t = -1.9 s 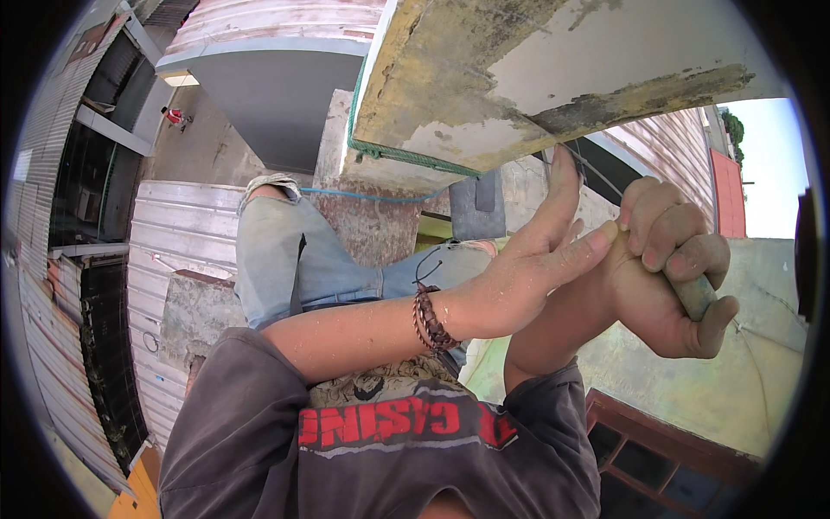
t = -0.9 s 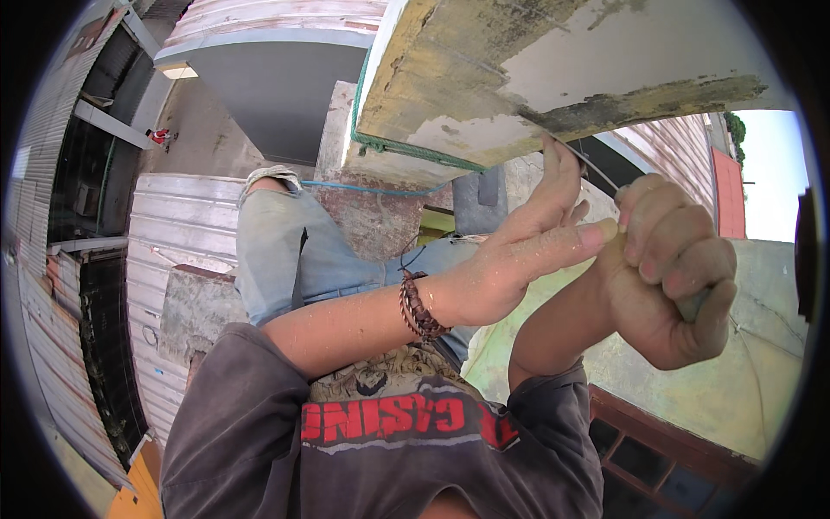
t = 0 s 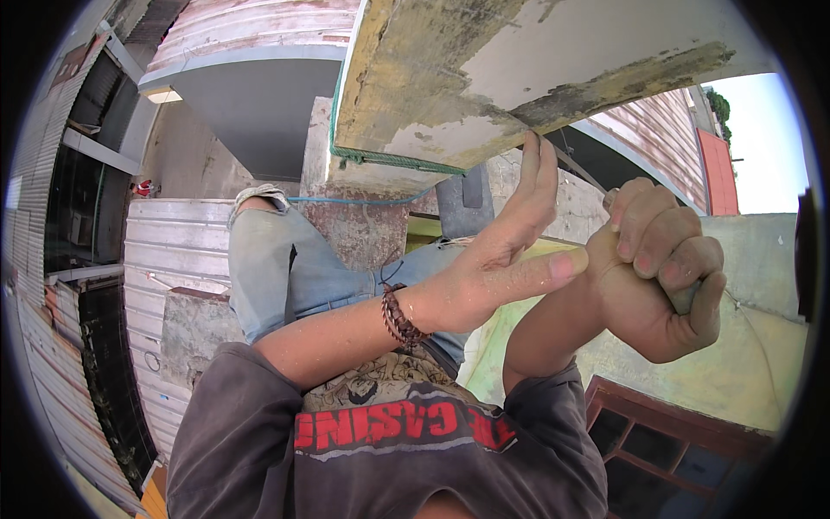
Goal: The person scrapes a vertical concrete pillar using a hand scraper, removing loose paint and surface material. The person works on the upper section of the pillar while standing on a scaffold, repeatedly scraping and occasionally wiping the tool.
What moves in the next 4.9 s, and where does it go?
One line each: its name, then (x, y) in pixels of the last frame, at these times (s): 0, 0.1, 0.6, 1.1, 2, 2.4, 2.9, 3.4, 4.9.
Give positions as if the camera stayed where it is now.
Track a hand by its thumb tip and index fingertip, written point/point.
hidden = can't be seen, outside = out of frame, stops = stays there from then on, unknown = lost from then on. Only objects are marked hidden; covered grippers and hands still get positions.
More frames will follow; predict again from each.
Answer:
metal hand scraper with wooden handle: (602, 195) (571, 179) (495, 242) (430, 244) (452, 206) (450, 210) (455, 205) (462, 205) (463, 201)
left hand: (564, 248)/(538, 152) (552, 233)/(531, 156) (475, 234)/(491, 249) (440, 238)/(439, 239) (449, 207)/(447, 209) (455, 200)/(455, 199) (456, 200)/(456, 199) (463, 196)/(461, 197) (463, 197)/(454, 206)
right hand: (703, 258)/(654, 259) (676, 233)/(632, 220) (584, 262)/(561, 260) (414, 282)/(390, 287) (447, 227)/(427, 243) (443, 225)/(424, 238) (445, 225)/(424, 237) (451, 219)/(429, 232) (452, 218)/(426, 230)

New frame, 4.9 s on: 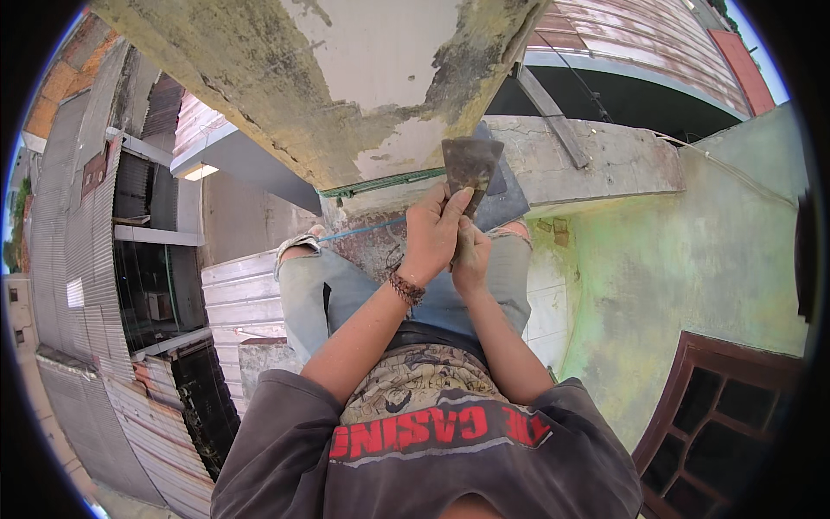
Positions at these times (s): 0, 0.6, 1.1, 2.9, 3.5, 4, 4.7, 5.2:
metal hand scraper with wooden handle: (468, 196) (459, 210) (462, 213) (458, 193) stops
left hand: (464, 193)/(461, 204) (453, 208)/(445, 225) (454, 209)/(445, 224) (450, 187)/(458, 204) (442, 172)/(465, 173) (441, 170)/(458, 179) (445, 162)/(458, 188) (451, 159)/(467, 166)
right hand: (463, 216)/(443, 235) (455, 225)/(439, 244) (456, 221)/(436, 238) (463, 217)/(426, 227) (457, 228)/(424, 238) (456, 226)/(427, 237) (453, 232)/(427, 241) (460, 224)/(429, 230)

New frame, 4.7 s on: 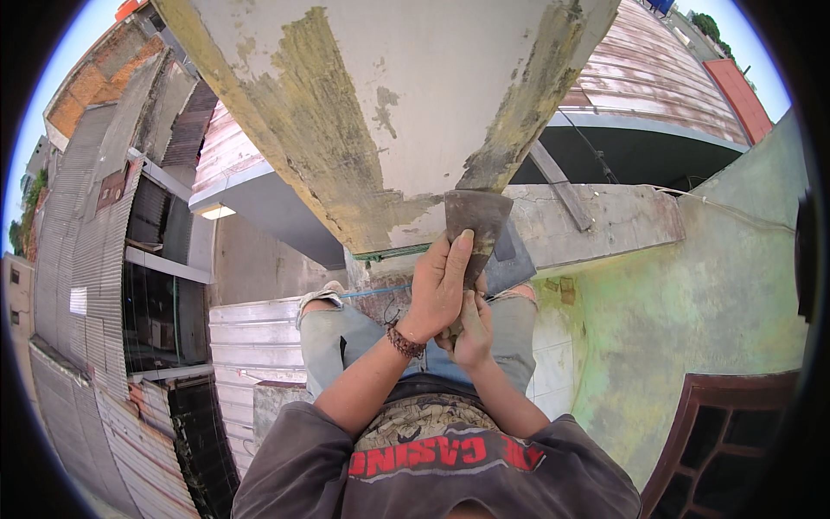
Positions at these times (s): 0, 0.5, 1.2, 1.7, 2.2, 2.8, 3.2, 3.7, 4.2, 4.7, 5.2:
metal hand scraper with wooden handle: (472, 257) (473, 258) (481, 249) (475, 260) (474, 249) (484, 242) (488, 249) (483, 246) (493, 231) (492, 250) (505, 224)
left hand: (465, 236)/(475, 257) (470, 233)/(482, 239) (476, 224)/(489, 230) (471, 231)/(486, 237) (470, 230)/(484, 239) (481, 220)/(493, 232) (482, 224)/(492, 233) (481, 224)/(492, 231) (485, 214)/(497, 224) (490, 218)/(499, 230) (500, 199)/(515, 213)
right hand: (468, 293)/(445, 301) (474, 287)/(448, 292) (479, 284)/(452, 301) (474, 288)/(451, 302) (476, 288)/(450, 294) (483, 281)/(456, 290) (489, 282)/(462, 294) (487, 286)/(459, 298) (491, 284)/(459, 296) (495, 285)/(467, 298) (507, 273)/(475, 294)

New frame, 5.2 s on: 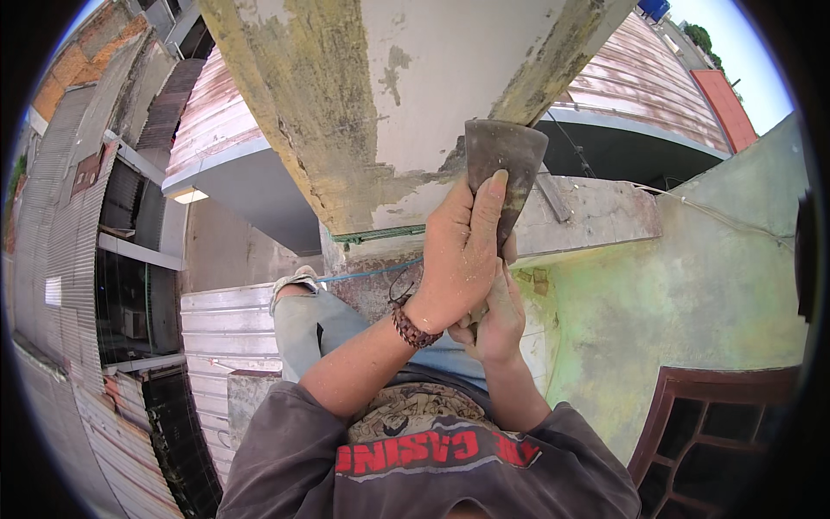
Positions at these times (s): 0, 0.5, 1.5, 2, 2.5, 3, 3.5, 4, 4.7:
metal hand scraper with wooden handle: (497, 210) (495, 210) (511, 200) (507, 215) (509, 200) (510, 197) (501, 224) (511, 205) (521, 213)
left hand: (496, 185)/(507, 200) (492, 185)/(501, 200) (511, 176)/(521, 198) (512, 177)/(523, 197) (513, 171)/(521, 200) (502, 182)/(514, 197) (506, 182)/(520, 202) (515, 180)/(523, 189) (531, 177)/(536, 198)
right hand: (496, 261)/(463, 282) (494, 260)/(464, 278) (511, 261)/(472, 253) (513, 259)/(476, 263) (512, 254)/(472, 255) (507, 262)/(469, 257) (511, 263)/(472, 273) (513, 261)/(469, 261) (529, 262)/(483, 263)

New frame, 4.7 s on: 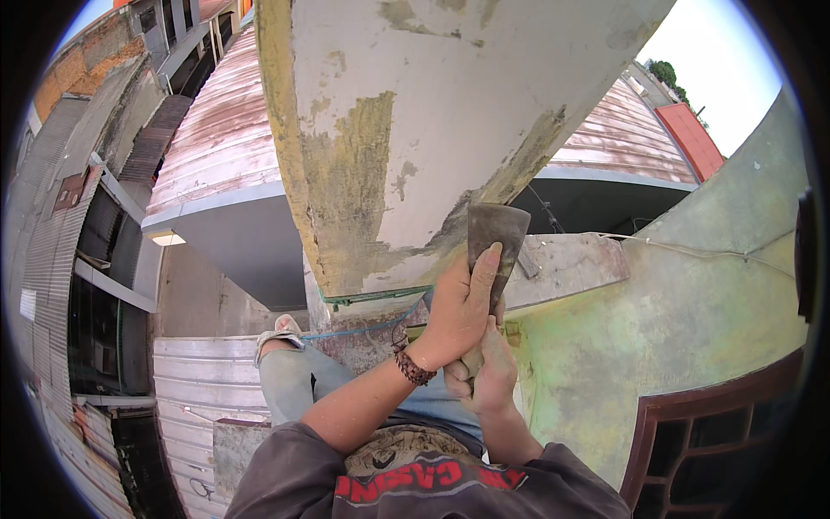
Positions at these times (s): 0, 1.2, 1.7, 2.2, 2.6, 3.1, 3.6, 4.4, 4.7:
metal hand scraper with wooden handle: (492, 274) (489, 266) (497, 260) (516, 244) (520, 245) (511, 256) (516, 254) (527, 232) (529, 234)
left hand: (500, 245)/(504, 261) (495, 241)/(497, 257) (509, 231)/(510, 251) (525, 216)/(525, 244) (534, 208)/(534, 232) (521, 217)/(524, 250) (533, 210)/(528, 230) (544, 191)/(541, 221) (548, 192)/(543, 224)
right hand: (500, 313)/(460, 317) (490, 311)/(450, 321) (502, 307)/(459, 318) (515, 301)/(473, 308) (528, 294)/(479, 305) (519, 299)/(469, 309) (528, 293)/(475, 300) (538, 282)/(484, 290) (538, 279)/(486, 290)

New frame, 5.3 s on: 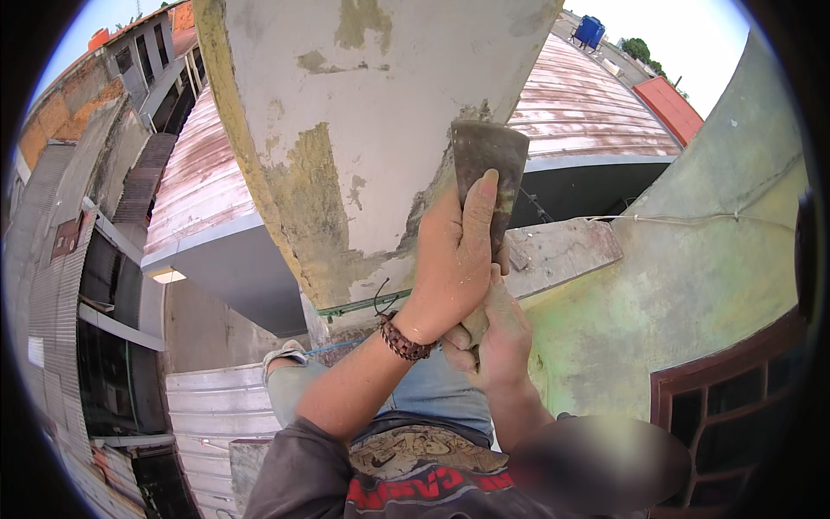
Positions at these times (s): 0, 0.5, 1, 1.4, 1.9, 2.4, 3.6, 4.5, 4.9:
metal hand scraper with wooden handle: (486, 221) (494, 201) (486, 219) (486, 216) (492, 214) (492, 224) (492, 217) (426, 312) (437, 286)
left hand: (491, 175)/(498, 204) (496, 161)/(508, 192) (495, 182)/(500, 205) (497, 176)/(502, 200) (501, 178)/(505, 197) (505, 179)/(507, 205) (506, 176)/(508, 196) (432, 282)/(440, 299) (435, 269)/(452, 279)
right hand: (497, 266)/(456, 286) (495, 256)/(457, 279) (499, 265)/(448, 281) (496, 264)/(454, 287) (499, 265)/(456, 288) (496, 270)/(454, 292) (510, 260)/(460, 279) (439, 333)/(418, 347) (448, 325)/(422, 328)

